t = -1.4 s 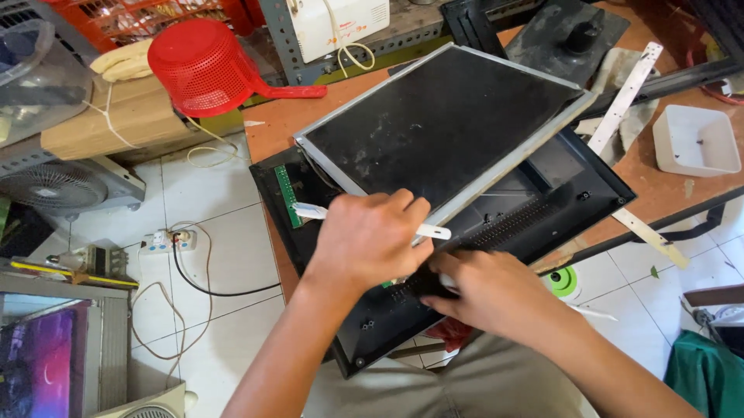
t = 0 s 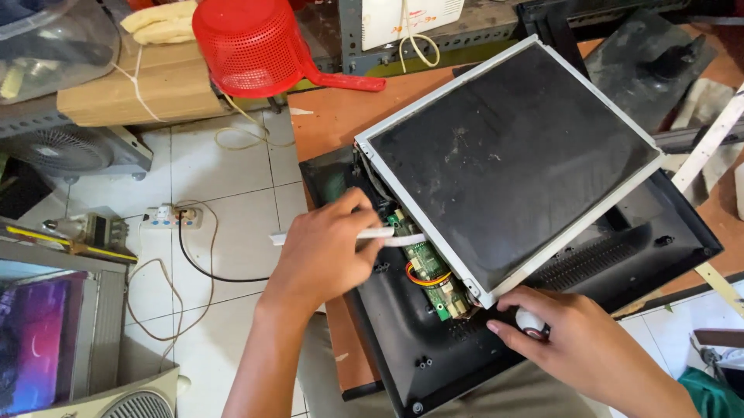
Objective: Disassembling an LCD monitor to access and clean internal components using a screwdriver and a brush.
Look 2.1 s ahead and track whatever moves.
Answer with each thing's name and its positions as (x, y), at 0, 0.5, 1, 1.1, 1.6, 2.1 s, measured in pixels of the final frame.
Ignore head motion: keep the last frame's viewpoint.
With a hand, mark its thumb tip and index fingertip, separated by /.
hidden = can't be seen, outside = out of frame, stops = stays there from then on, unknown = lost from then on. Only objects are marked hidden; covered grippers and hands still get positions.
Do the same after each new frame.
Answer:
white toothbrush: (332, 236) (392, 340) (384, 303) (396, 308) (417, 328) (419, 326)
screwdriver with red, black and white handle: (531, 324) (540, 333) (561, 222) (487, 180) (422, 167) (426, 165)
narrow green button circuit board: (339, 193) (351, 310) (338, 305) (338, 305) hidden hidden
left hand: (379, 240)/(372, 239) (422, 329)/(423, 339) (404, 281)/(412, 238) (422, 275)/(423, 248) (443, 265)/(437, 266) (445, 263)/(445, 266)
right hand: (497, 330)/(500, 311) (502, 343)/(502, 317) (659, 215)/(648, 205) (546, 115)/(537, 134) (435, 128)/(438, 151) (442, 122)/(451, 146)

